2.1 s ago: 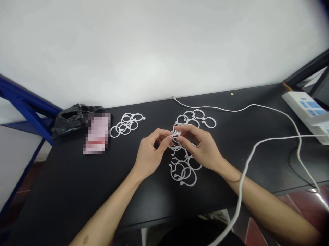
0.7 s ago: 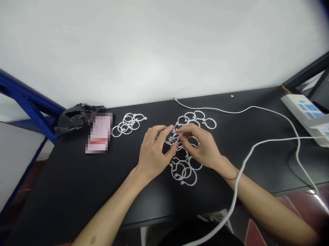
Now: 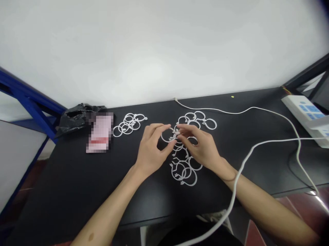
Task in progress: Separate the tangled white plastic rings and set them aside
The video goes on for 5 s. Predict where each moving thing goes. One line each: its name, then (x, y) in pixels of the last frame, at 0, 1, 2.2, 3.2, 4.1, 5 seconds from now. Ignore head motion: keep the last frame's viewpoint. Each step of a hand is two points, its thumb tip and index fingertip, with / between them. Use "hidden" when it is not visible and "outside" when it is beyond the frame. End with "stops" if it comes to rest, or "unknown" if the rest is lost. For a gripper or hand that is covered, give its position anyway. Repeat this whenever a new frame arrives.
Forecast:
white plastic clip ring: hidden (174, 136) (169, 142) (170, 146) (176, 147) (172, 147)
left hand: (171, 138)/(170, 126) (169, 142)/(172, 139) (166, 134)/(170, 133) (171, 142)/(174, 140) (172, 146)/(175, 148) (170, 139)/(171, 140)
right hand: (179, 136)/(177, 128) (181, 136)/(177, 135) (180, 140)/(174, 130) (176, 143)/(180, 144) (173, 146)/(186, 156) (174, 145)/(176, 131)

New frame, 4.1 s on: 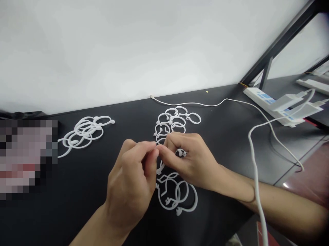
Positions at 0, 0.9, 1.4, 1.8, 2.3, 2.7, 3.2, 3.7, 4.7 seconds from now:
white plastic clip ring: (159, 146) (153, 149) (151, 148) (152, 146) (151, 151) (151, 144) (147, 143) (100, 130) (101, 135)
white plastic clip ring: hidden hidden hidden hidden hidden hidden hidden (162, 150) (148, 152)
left hand: (152, 150)/(158, 151) (149, 141)/(151, 143) (146, 138)/(147, 145) (147, 138)/(149, 140) (150, 138)/(152, 136) (158, 146)/(153, 127) (157, 144)/(151, 129) (121, 131)/(111, 116) (149, 138)/(147, 148)
right hand: (155, 149)/(176, 161) (157, 148)/(156, 128) (158, 144)/(158, 138) (158, 143)/(160, 139) (159, 144)/(156, 138) (161, 139)/(159, 135) (160, 139)/(158, 132) (164, 142)/(162, 140) (159, 145)/(151, 139)

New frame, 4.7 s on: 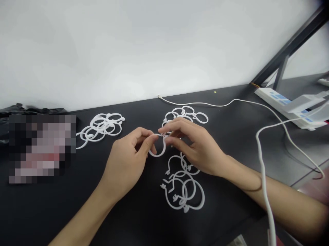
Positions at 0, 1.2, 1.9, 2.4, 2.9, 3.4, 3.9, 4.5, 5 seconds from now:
white plastic clip ring: (157, 146) (159, 147) (163, 143) (165, 140) (162, 145) (160, 139) (144, 130) (126, 139) (110, 146)
white plastic clip ring: hidden hidden hidden hidden hidden hidden (170, 134) (167, 131) (158, 135)
left hand: (158, 134)/(156, 143) (155, 137)/(155, 141) (160, 135)/(160, 135) (161, 134)/(161, 130) (158, 134)/(161, 132) (167, 144)/(162, 125) (152, 133)/(146, 121) (128, 129)/(123, 117) (162, 143)/(158, 150)
right hand: (167, 139)/(160, 133) (164, 138)/(171, 146) (166, 140)/(165, 126) (168, 136)/(167, 126) (170, 137)/(162, 128) (169, 135)/(165, 132) (168, 134)/(166, 122) (171, 137)/(170, 139) (166, 142)/(164, 121)

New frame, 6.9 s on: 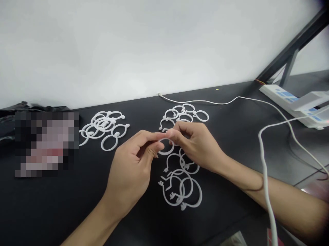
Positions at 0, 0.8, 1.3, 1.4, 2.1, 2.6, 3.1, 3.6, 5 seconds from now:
white plastic clip ring: (165, 146) (159, 140) (156, 138) (156, 139) (156, 144) (158, 143) (107, 123) stops
tangled pair of white plastic rings: hidden hidden hidden hidden hidden (167, 120) (168, 122) (156, 131) (156, 137)
left hand: (161, 139)/(166, 136) (160, 135)/(159, 132) (151, 130)/(152, 132) (152, 131)/(153, 132) (156, 132)/(156, 126) (167, 145)/(162, 133) (123, 124)/(116, 112) (155, 138)/(154, 124) (146, 132)/(148, 133)
right hand: (162, 133)/(179, 145) (161, 136)/(164, 140) (160, 139)/(164, 141) (160, 138)/(164, 140) (163, 138)/(159, 136) (165, 134)/(164, 135) (172, 132)/(170, 126) (164, 131)/(164, 131) (167, 129)/(164, 127)

